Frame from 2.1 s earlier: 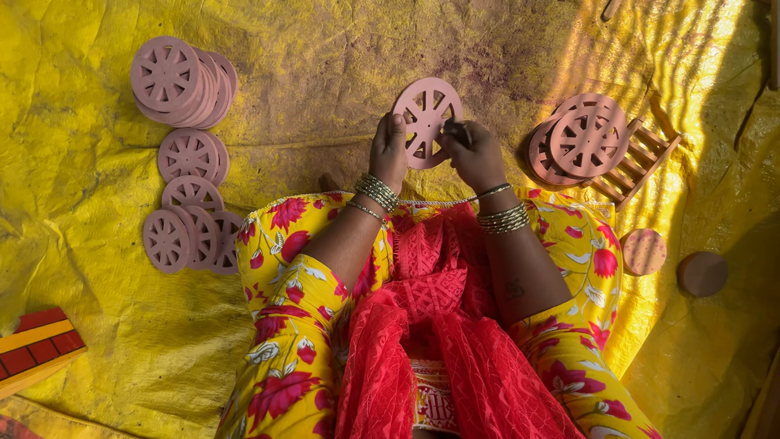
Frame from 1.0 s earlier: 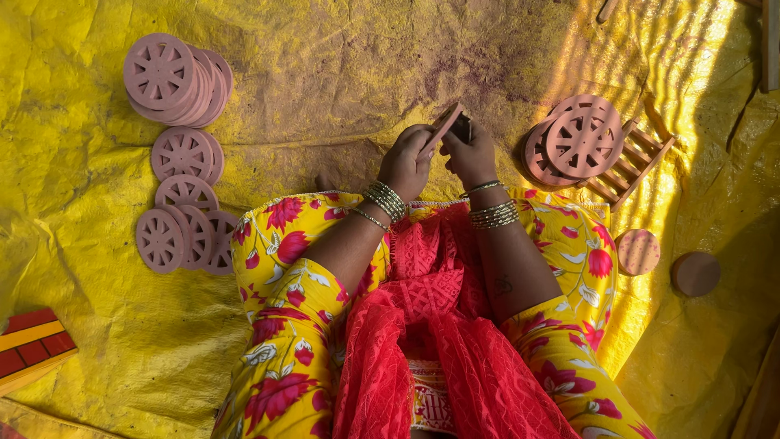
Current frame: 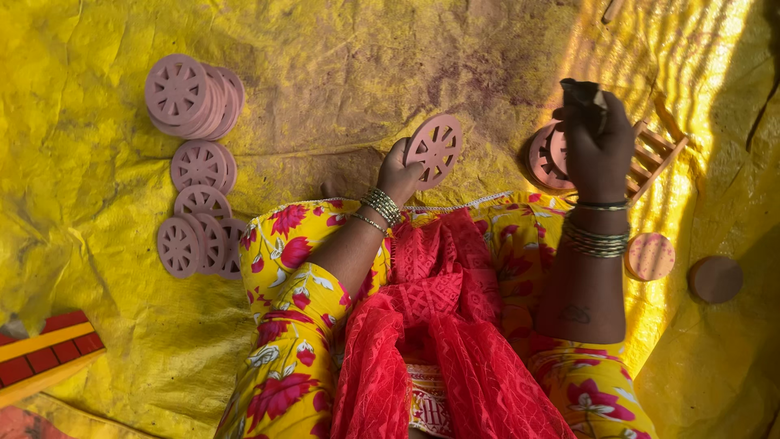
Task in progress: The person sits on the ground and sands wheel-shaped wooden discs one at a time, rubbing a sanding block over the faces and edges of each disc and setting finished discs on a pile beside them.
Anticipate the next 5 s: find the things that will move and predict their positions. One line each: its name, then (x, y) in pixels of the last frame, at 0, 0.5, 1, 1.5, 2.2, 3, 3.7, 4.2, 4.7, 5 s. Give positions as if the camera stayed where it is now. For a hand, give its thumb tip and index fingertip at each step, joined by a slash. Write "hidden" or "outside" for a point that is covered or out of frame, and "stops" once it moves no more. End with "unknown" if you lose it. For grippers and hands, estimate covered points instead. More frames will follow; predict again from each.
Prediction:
dark sanding block: (583, 102) (612, 120) (610, 108) (552, 116) (455, 168) (441, 177) (461, 147) (461, 143) (462, 139) (476, 156)
pink spoked wooden wheel: (434, 150) (572, 159) (589, 155) (598, 153) stops
pink spoked wooden wheel: (178, 246) (178, 246) (178, 246) (178, 246) (202, 223) (216, 178) (236, 172) (436, 125) (451, 152) (460, 165)
pink spoked wooden wheel: (190, 244) (190, 244) (190, 244) (190, 244) (224, 221) (238, 178) (237, 187) stops
left hand: (421, 162)/(425, 148) (553, 171)/(542, 155) (562, 173)/(546, 130) (253, 216)/(227, 198) (213, 229)/(213, 238) (210, 189)/(226, 195) (260, 179)/(242, 156) (443, 129)/(452, 119) (463, 165)/(461, 143) (464, 175)/(473, 153)
right hand: (567, 110)/(566, 94) (605, 116)/(598, 110) (610, 101)/(604, 91) (541, 116)/(530, 101) (443, 167)/(452, 159) (429, 181)/(444, 177) (465, 158)/(459, 125) (450, 157)/(448, 116) (479, 132)/(476, 108) (472, 122)/(471, 127)

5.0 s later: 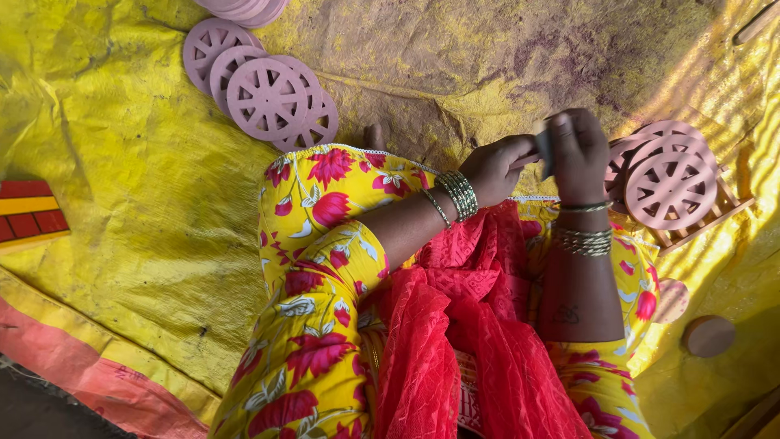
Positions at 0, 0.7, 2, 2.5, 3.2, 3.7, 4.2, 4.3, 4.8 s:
dark sanding block: (547, 151) (561, 120) (554, 122) (505, 145) (472, 130) (480, 130) (487, 130) (526, 113) (467, 156)
pink spoked wooden wheel: (529, 157) (541, 154) (536, 151) (491, 192) (490, 99) (516, 103) (497, 90) (507, 111) (492, 98)
left hand: (519, 164)/(540, 144) (518, 165)/(537, 145) (507, 156)/(533, 138) (494, 198)/(520, 179) (469, 80)/(484, 59) (471, 79)/(473, 63) (466, 82)/(501, 84) (476, 103)/(510, 104) (453, 71)/(501, 73)
right hand: (561, 113)/(554, 117) (563, 113)/(546, 117) (567, 106)/(548, 107) (519, 134)/(531, 112) (492, 138)/(491, 117) (543, 106)/(551, 88) (503, 135)/(508, 113) (532, 119)/(546, 99) (479, 155)/(475, 149)

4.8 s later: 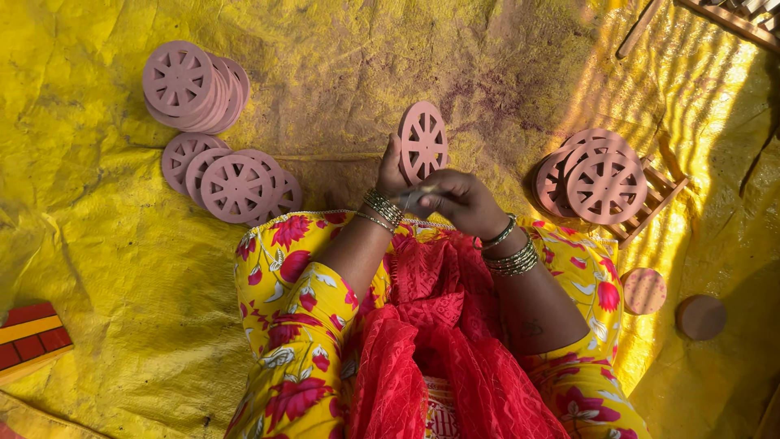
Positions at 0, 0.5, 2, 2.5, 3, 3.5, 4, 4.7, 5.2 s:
dark sanding block: (417, 198) (414, 173) (440, 183) (460, 162) (456, 159) (453, 158) (461, 154) (446, 169) (464, 161)
pink spoked wooden wheel: (423, 145) (418, 147) (423, 146) (416, 146) (440, 127) (417, 125) (454, 145) (419, 118) (440, 129)
left hand: (389, 131)/(433, 123) (392, 133)/(423, 125) (410, 143)/(424, 123) (405, 144)/(419, 127) (423, 150)/(436, 129) (399, 138)/(417, 125) (439, 153)/(456, 142) (416, 133)/(431, 134) (433, 149)/(447, 143)
right hand: (428, 195)/(422, 190) (433, 176)/(432, 166) (443, 177)/(445, 168) (449, 153)/(459, 149) (454, 150)/(456, 145) (438, 165)/(450, 157) (456, 145)/(463, 140) (433, 168)/(448, 166) (456, 148)/(467, 146)

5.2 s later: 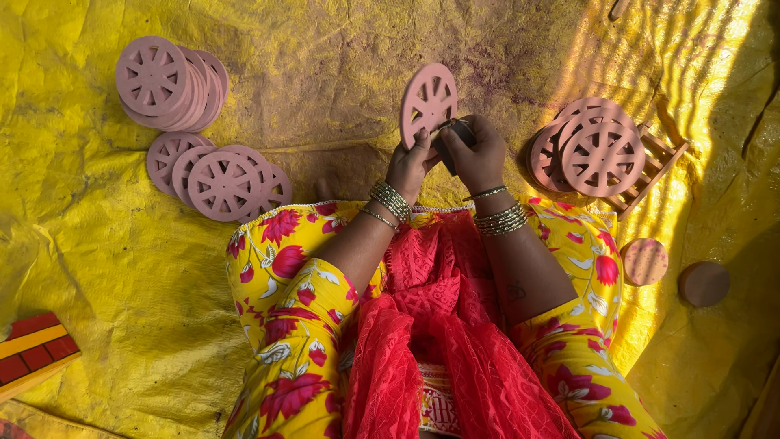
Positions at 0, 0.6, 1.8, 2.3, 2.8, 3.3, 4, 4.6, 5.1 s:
dark sanding block: (455, 141) (470, 124) (477, 133) (466, 125) (460, 112) (454, 97) (390, 152) (421, 134) (434, 126)
pink spoked wooden wheel: (428, 110) (435, 126) (453, 134) (437, 124) (430, 120) (404, 118) (371, 120) (413, 131) (418, 131)
left hand: (422, 131)/(437, 123) (427, 131)/(440, 129) (439, 165)/(450, 129) (421, 146)/(435, 110) (418, 145)/(419, 104) (380, 127)/(368, 103) (357, 106)/(370, 95) (391, 117)/(416, 105) (402, 114)/(427, 120)
right hand: (446, 128)/(457, 125) (460, 114)/(468, 110) (470, 115)/(479, 111) (459, 122)/(471, 120) (415, 142)/(415, 103) (457, 96)/(444, 83) (399, 160)/(395, 144) (423, 135)/(429, 122) (433, 131)/(431, 117)

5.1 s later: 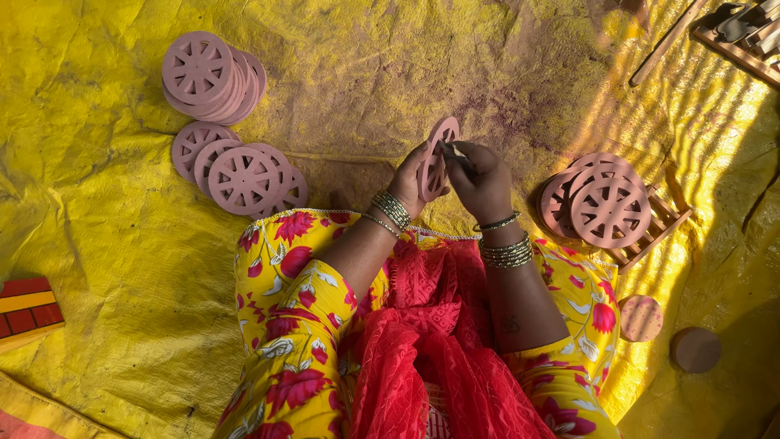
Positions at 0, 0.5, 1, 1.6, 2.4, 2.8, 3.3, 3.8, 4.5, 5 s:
dark sanding block: (455, 156) (465, 179) (462, 165) (440, 182) (473, 169) (478, 160) (473, 169) (468, 163) hidden hidden
pink spoked wooden wheel: (438, 159) (447, 163) (450, 154) (441, 156) (458, 159) (438, 158) (447, 170) (449, 181) (447, 171) hidden
left hand: (426, 140)/(448, 150) (445, 160)/(456, 134) (446, 165)/(455, 141) (419, 147)/(450, 146) (454, 185)/(460, 144) (419, 162)/(440, 134) (421, 168)/(453, 155) (442, 162)/(462, 153) (450, 177)/(469, 165) (444, 187)/(444, 184)
right hand: (453, 160)/(454, 147) (455, 159)/(456, 156) (457, 166)/(465, 165) (434, 178)/(437, 171) (471, 152)/(477, 151) (465, 155)/(474, 150) (475, 150)/(479, 141) (477, 158)/(484, 153) (455, 152)/(466, 121) (435, 162)/(433, 154)

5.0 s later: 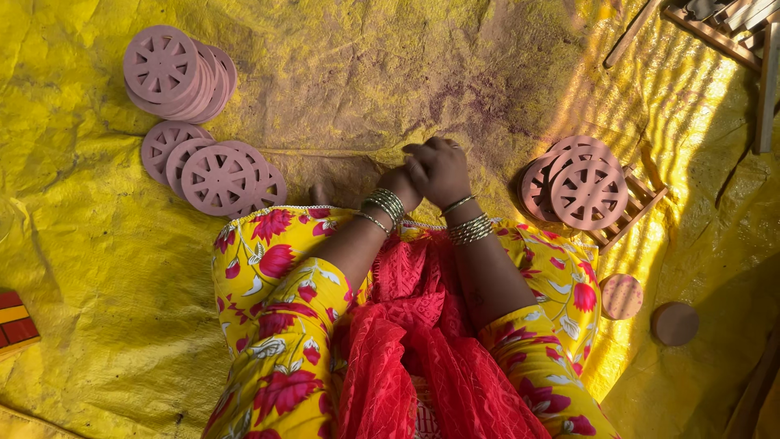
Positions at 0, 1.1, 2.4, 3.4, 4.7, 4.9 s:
dark sanding block: hidden (452, 171) (615, 179) (443, 201) (437, 180) (453, 150)
pink spoked wooden wheel: hidden (430, 161) (577, 174) (578, 181) stops
pink spoked wooden wheel: (218, 180) (218, 180) (218, 180) (218, 180) (404, 183) (436, 184)
left hand: (426, 178)/(426, 174) (425, 166)/(432, 155) (515, 228)/(531, 211) (251, 219)/(248, 204) (445, 191)/(448, 184) (430, 193)/(446, 174)
right hand: (414, 153)/(412, 144) (474, 120)/(448, 137) (601, 171)/(629, 147) (426, 213)/(435, 168) (438, 175)/(448, 146) (447, 154)/(440, 153)

